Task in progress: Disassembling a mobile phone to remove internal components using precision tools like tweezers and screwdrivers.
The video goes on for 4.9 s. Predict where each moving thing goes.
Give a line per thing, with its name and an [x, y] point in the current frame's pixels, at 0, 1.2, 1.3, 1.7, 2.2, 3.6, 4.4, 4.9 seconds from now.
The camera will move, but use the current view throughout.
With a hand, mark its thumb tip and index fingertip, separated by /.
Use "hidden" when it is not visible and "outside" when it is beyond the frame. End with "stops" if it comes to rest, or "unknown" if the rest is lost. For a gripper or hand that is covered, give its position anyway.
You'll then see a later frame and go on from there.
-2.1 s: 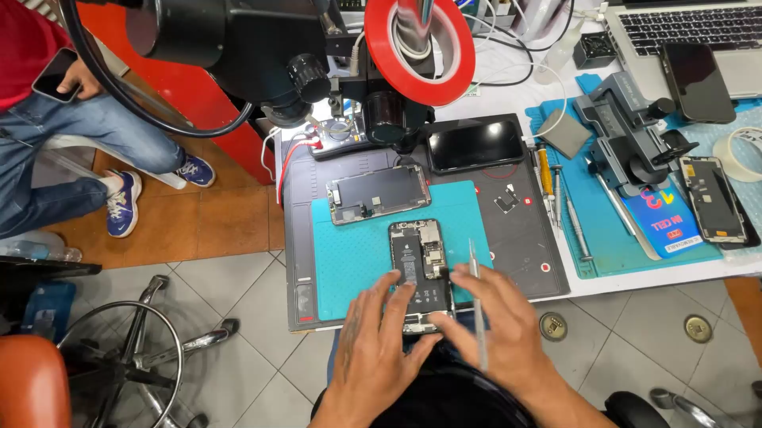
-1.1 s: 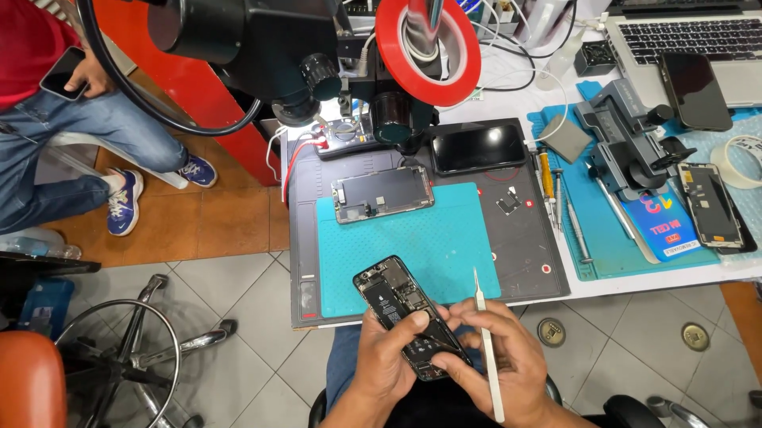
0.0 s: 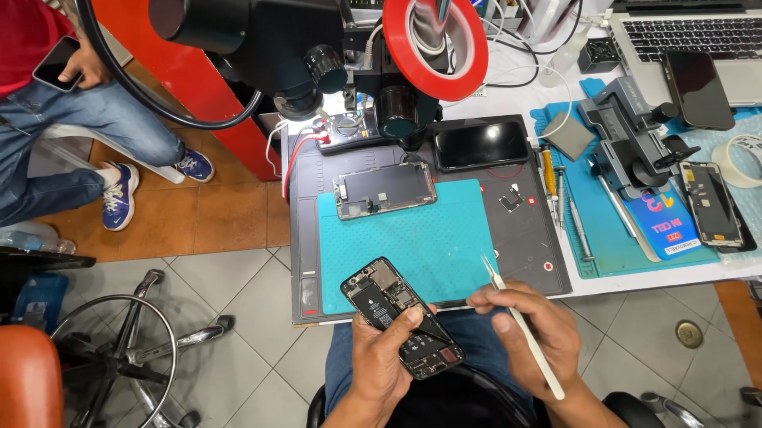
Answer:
opened phone body with exposed battery: [401, 317] [411, 321] [404, 320] [400, 322] [398, 321] [387, 312] [344, 317] [345, 315]
silver tweezers: [523, 327] [488, 327] [497, 313] [537, 283] [507, 267] [468, 229] stops
silver precision screwdriver: [579, 227] [579, 227] [579, 227] [579, 227] [579, 227] [586, 230] [592, 221] [592, 221]
left hand: [418, 308]/[407, 292] [434, 314]/[427, 304] [427, 312]/[421, 300] [414, 317]/[405, 298] [417, 313]/[411, 305] [405, 303]/[398, 295] [365, 305]/[353, 285] [366, 305]/[357, 288]
right hand: [499, 319]/[489, 297] [455, 317]/[456, 309] [462, 296]/[468, 293] [501, 273]/[488, 257] [484, 265]/[494, 253] [591, 223]/[595, 211] [522, 287]/[557, 266] [525, 289]/[550, 270]

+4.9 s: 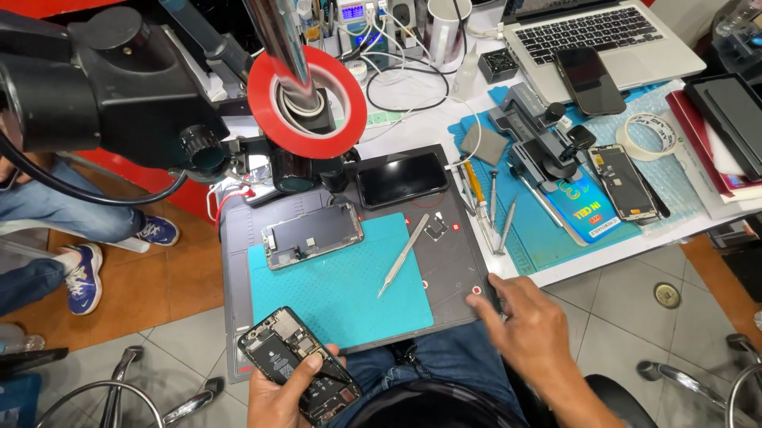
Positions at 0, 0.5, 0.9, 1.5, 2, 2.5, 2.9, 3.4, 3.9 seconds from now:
opened phone body with exposed battery: [299, 365] [301, 366] [303, 367] [311, 365] [352, 344] [367, 352] stops
left hand: [317, 351]/[309, 333] [320, 352]/[313, 338] [322, 354]/[319, 342] [323, 354]/[310, 334] [366, 335]/[356, 319] [387, 338]/[385, 334] [384, 337]/[376, 325] [386, 336]/[376, 326] [385, 335]/[373, 320]
right hand: [470, 300]/[489, 276] [483, 228]/[471, 210] [499, 238]/[478, 225] [507, 292]/[493, 261] [522, 313]/[511, 307] [423, 335]/[428, 333] [406, 336]/[408, 336] stops

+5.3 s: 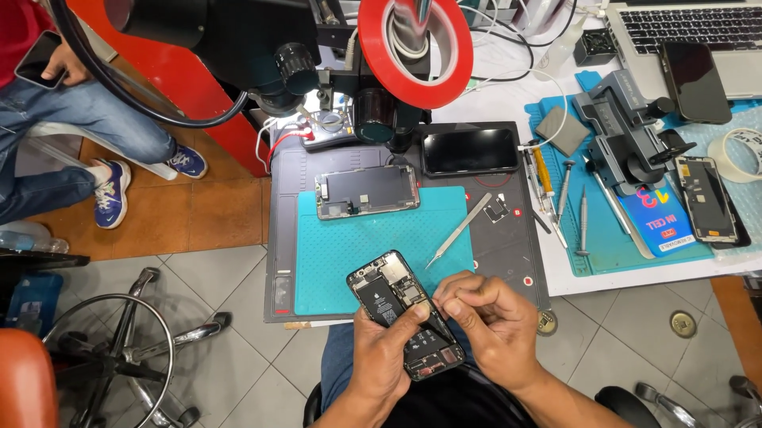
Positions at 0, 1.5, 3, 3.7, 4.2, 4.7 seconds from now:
opened phone body with exposed battery: [406, 315] [406, 317] [396, 316] [391, 314] [384, 313] [378, 306]
small SIM ejector pin: [439, 304] hidden hidden hidden [502, 237] [502, 237]
left hand: [426, 305]/[417, 294] [405, 320]/[402, 298] [409, 314]/[403, 298] [402, 306]/[390, 295] [391, 305]/[376, 283] [384, 297]/[373, 277]
right hand: [451, 307]/[461, 309] [452, 307]/[445, 311] [498, 242]/[515, 243] [496, 236]/[502, 230] [612, 206]/[613, 201] [563, 250]/[564, 226]

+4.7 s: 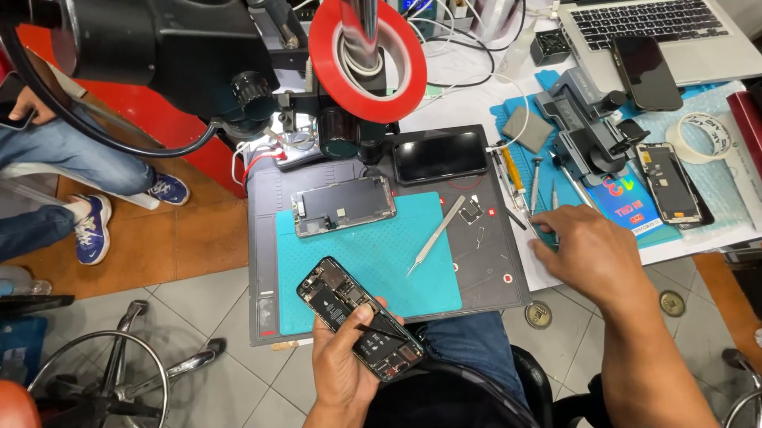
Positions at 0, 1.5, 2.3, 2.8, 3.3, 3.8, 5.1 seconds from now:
opened phone body with exposed battery: [361, 319] [367, 311] [378, 322] [382, 323] [381, 323] [380, 325] [385, 320]
thin flat metal pry blade: [527, 219] hidden [448, 325] [451, 332] [448, 330] [455, 334] [456, 343]
left hand: [366, 308]/[354, 290] [376, 300]/[356, 280] [394, 311]/[380, 296] [396, 312]/[383, 300] [395, 312]/[382, 302] [395, 312]/[378, 297] [396, 308]/[383, 295]
right hand: [537, 244]/[536, 221] [474, 274]/[471, 265] [426, 335]/[425, 326] [425, 329]/[427, 324] [424, 336]/[424, 328] [425, 334]/[432, 324] [421, 329]/[427, 326]

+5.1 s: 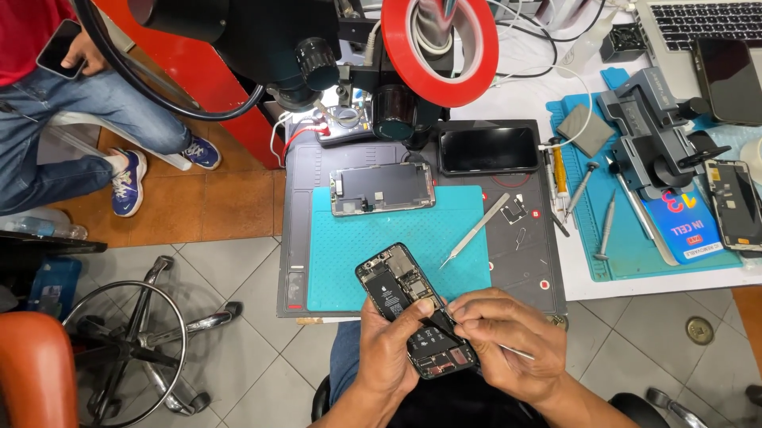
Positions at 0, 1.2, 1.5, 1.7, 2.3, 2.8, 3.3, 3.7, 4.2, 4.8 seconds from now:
opened phone body with exposed battery: [417, 310] [413, 311] [414, 312] [413, 312] [413, 315] [411, 317] [415, 317] [411, 317] [399, 314] [384, 302]
thin flat metal pry blade: [502, 346] [499, 345] [496, 335] [499, 323] [503, 331] [501, 338] [503, 355] [529, 287] [552, 261] [533, 250]
left hand: [430, 299]/[417, 284] [431, 299]/[416, 282] [429, 302]/[410, 280] [431, 304]/[413, 289] [430, 307]/[418, 293] [434, 312]/[423, 295] [430, 310]/[416, 288] [427, 309]/[411, 290] [412, 303]/[402, 285] [398, 294]/[385, 277]
right hand: [459, 325]/[468, 323] [458, 323]/[466, 323] [458, 325]/[465, 322] [472, 325]/[477, 321] [468, 334]/[471, 329] [465, 337]/[468, 337] [464, 334]/[466, 330] [509, 285]/[517, 283] [537, 272]/[541, 254] [540, 245]/[534, 225]

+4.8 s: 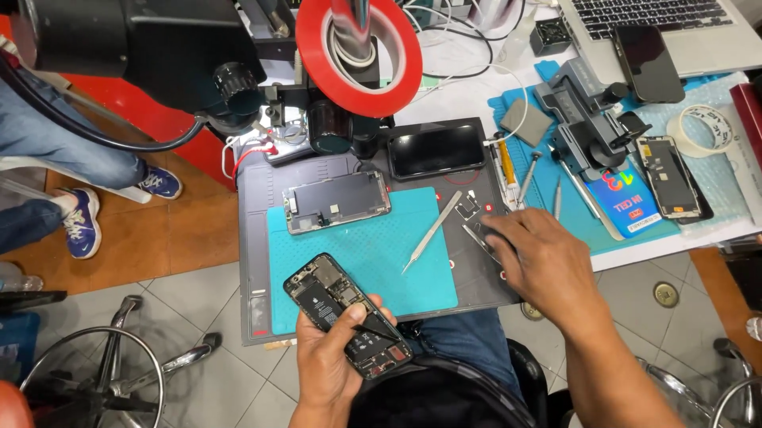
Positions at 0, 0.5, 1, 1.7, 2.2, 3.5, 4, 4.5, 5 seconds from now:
opened phone body with exposed battery: [348, 316] [365, 316] [368, 318] [361, 320] [365, 327] [372, 325] [376, 328] stops
left hand: [360, 307]/[347, 291] [379, 308]/[366, 287] [380, 307]/[374, 288] [369, 309]/[366, 288] [378, 315]/[369, 295] [385, 314]/[381, 298] [392, 316]/[389, 301] [395, 318]/[389, 301] [397, 317]/[396, 307]
right hand: [493, 238]/[484, 220] [492, 236]/[500, 236] [492, 234]/[510, 240] [489, 239]/[513, 246] [494, 241]/[504, 237] [431, 313]/[418, 302] [428, 315]/[414, 306] [429, 317]/[415, 311] [429, 318]/[416, 311]

